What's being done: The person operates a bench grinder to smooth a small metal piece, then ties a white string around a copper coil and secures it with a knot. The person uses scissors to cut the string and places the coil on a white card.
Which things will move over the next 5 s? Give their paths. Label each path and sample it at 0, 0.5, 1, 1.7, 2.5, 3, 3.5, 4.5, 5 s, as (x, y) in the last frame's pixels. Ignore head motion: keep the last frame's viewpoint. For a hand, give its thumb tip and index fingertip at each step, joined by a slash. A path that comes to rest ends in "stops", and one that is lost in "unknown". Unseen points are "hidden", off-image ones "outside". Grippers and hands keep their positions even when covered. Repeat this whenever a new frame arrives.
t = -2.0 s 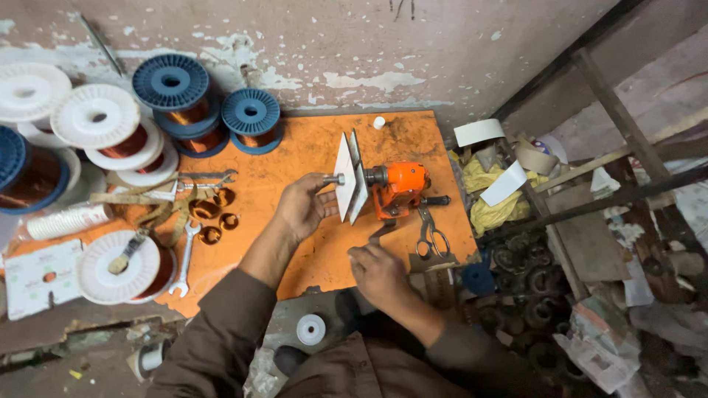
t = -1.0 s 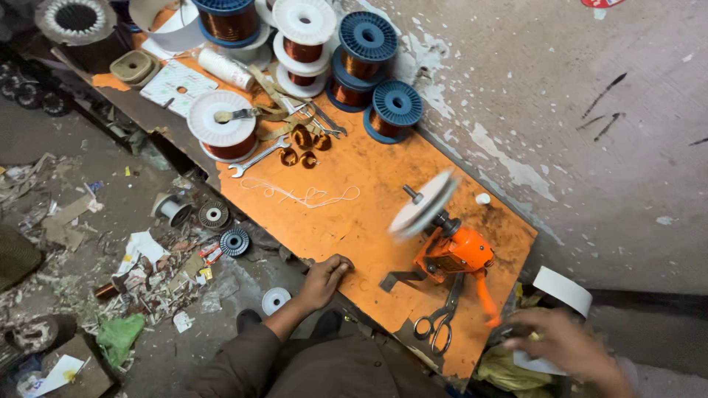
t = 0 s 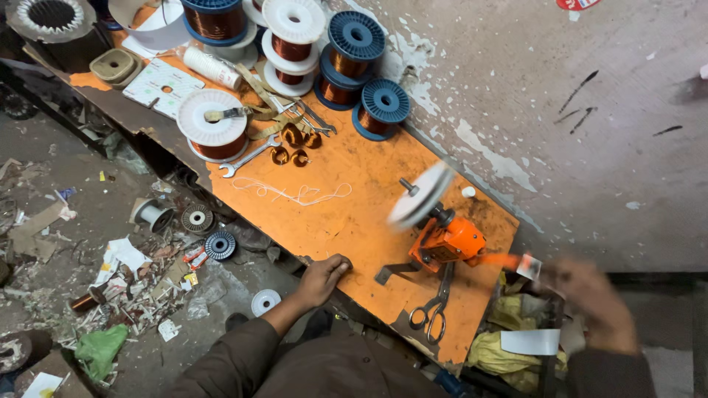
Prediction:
orange hand-crank coil winder: (454, 240) (453, 237) (450, 237) (450, 235) (449, 235) (446, 233) (443, 232) stops
right hand: (534, 277)/(519, 277) (485, 263)/(488, 247) (484, 331)/(468, 314) (481, 321)/(466, 309) (515, 287)/(499, 270) (474, 301)/(454, 280) (507, 283)/(491, 277) (500, 269)/(496, 256) (457, 302)/(450, 287)

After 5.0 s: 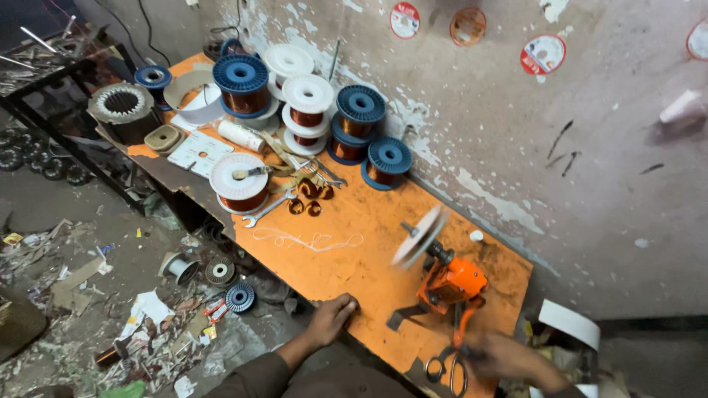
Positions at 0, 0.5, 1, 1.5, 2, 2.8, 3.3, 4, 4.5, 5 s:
right hand: (480, 355)/(471, 339) (510, 309)/(502, 298) (493, 358)/(477, 342) (501, 304)/(506, 291) (513, 368)/(495, 351) (487, 314)/(486, 301) (495, 370)/(484, 359) (496, 320)/(489, 303) (515, 346)/(499, 340) (488, 342)/(487, 333)

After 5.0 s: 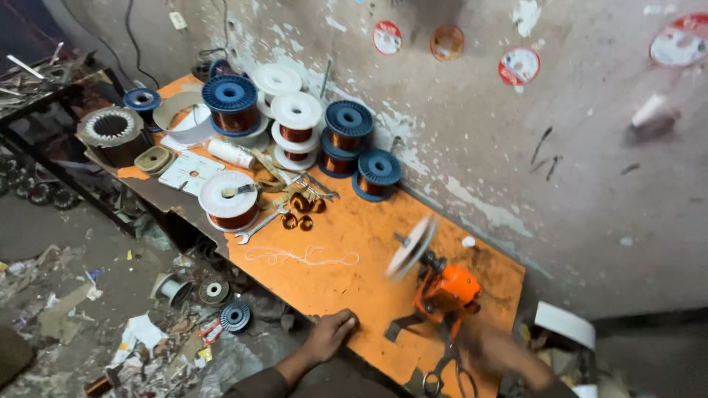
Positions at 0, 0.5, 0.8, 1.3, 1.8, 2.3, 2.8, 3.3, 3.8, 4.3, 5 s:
orange hand-crank coil winder: (450, 285) (453, 287) (454, 287) (454, 287) (454, 286) (455, 285) (455, 286) (453, 286) (455, 286) (441, 289) (430, 288)
right hand: (488, 348)/(487, 339) (512, 308)/(502, 302) (517, 309)/(507, 304) (483, 359)/(473, 346) (522, 299)/(512, 299) (494, 372)/(484, 364) (516, 301)/(513, 291) (495, 380)/(483, 364) (513, 289)/(506, 280) (487, 393)/(473, 379) (486, 377)/(472, 362)

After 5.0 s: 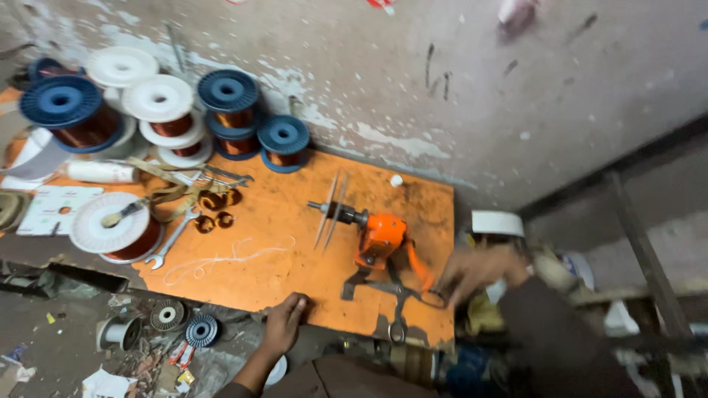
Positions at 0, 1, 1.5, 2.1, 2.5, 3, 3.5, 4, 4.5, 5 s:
orange hand-crank coil winder: (378, 234) (399, 226) (399, 222) (397, 222) (397, 222) (396, 223) (395, 226) (394, 226) (395, 223) (403, 220)
left hand: (307, 295)/(311, 299) (322, 289)/(325, 292) (321, 286)/(323, 294) (320, 287)/(322, 291) (321, 284)/(321, 288) (321, 286)/(323, 289) (317, 291)/(320, 295) (317, 292)/(319, 294) (320, 291)/(321, 294) (326, 287)/(327, 290)
right hand: (447, 293)/(433, 285) (466, 288)/(448, 285) (440, 234)/(433, 220) (453, 234)/(441, 223) (438, 237)/(430, 221) (472, 280)/(454, 279) (434, 245)/(427, 221) (464, 285)/(442, 276) (431, 254)/(420, 234) (467, 282)/(451, 276)

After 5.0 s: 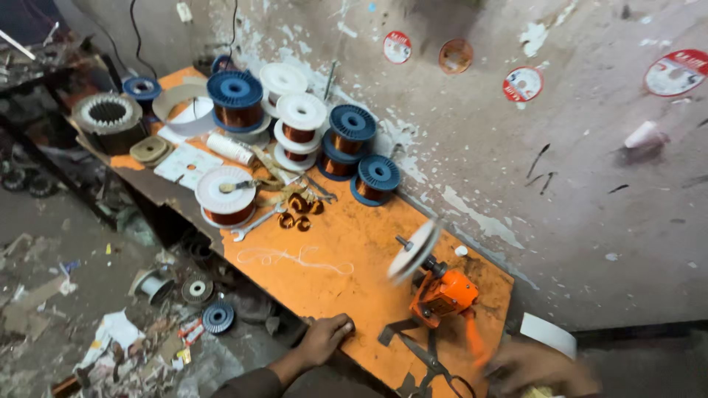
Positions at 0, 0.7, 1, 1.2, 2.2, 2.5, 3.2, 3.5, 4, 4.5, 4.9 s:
right hand: (493, 384)/(477, 371) (515, 351)/(498, 338) (516, 365)/(496, 352) (483, 325)/(475, 307) (475, 322)/(468, 305) (492, 313)/(486, 295) (481, 321)/(474, 305) (501, 304)/(494, 288) (475, 352)/(460, 340) (508, 308)/(496, 293) (487, 311)/(477, 296)

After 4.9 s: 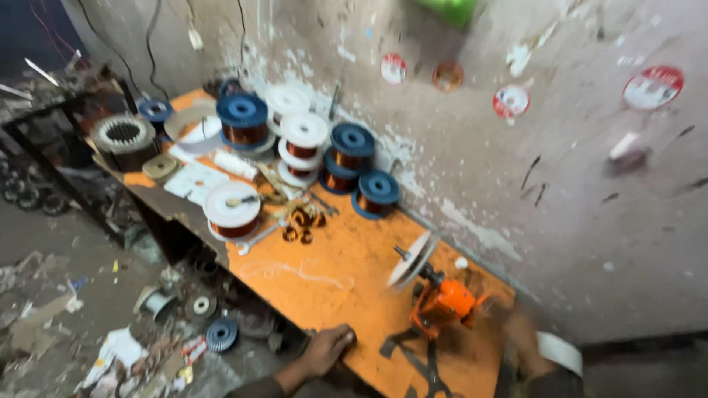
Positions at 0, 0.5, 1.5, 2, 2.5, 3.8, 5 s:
right hand: (490, 325)/(480, 310) (479, 365)/(463, 355) (482, 331)/(486, 320) (488, 381)/(477, 371) (503, 310)/(499, 299) (466, 380)/(457, 361) (451, 363)/(454, 358)

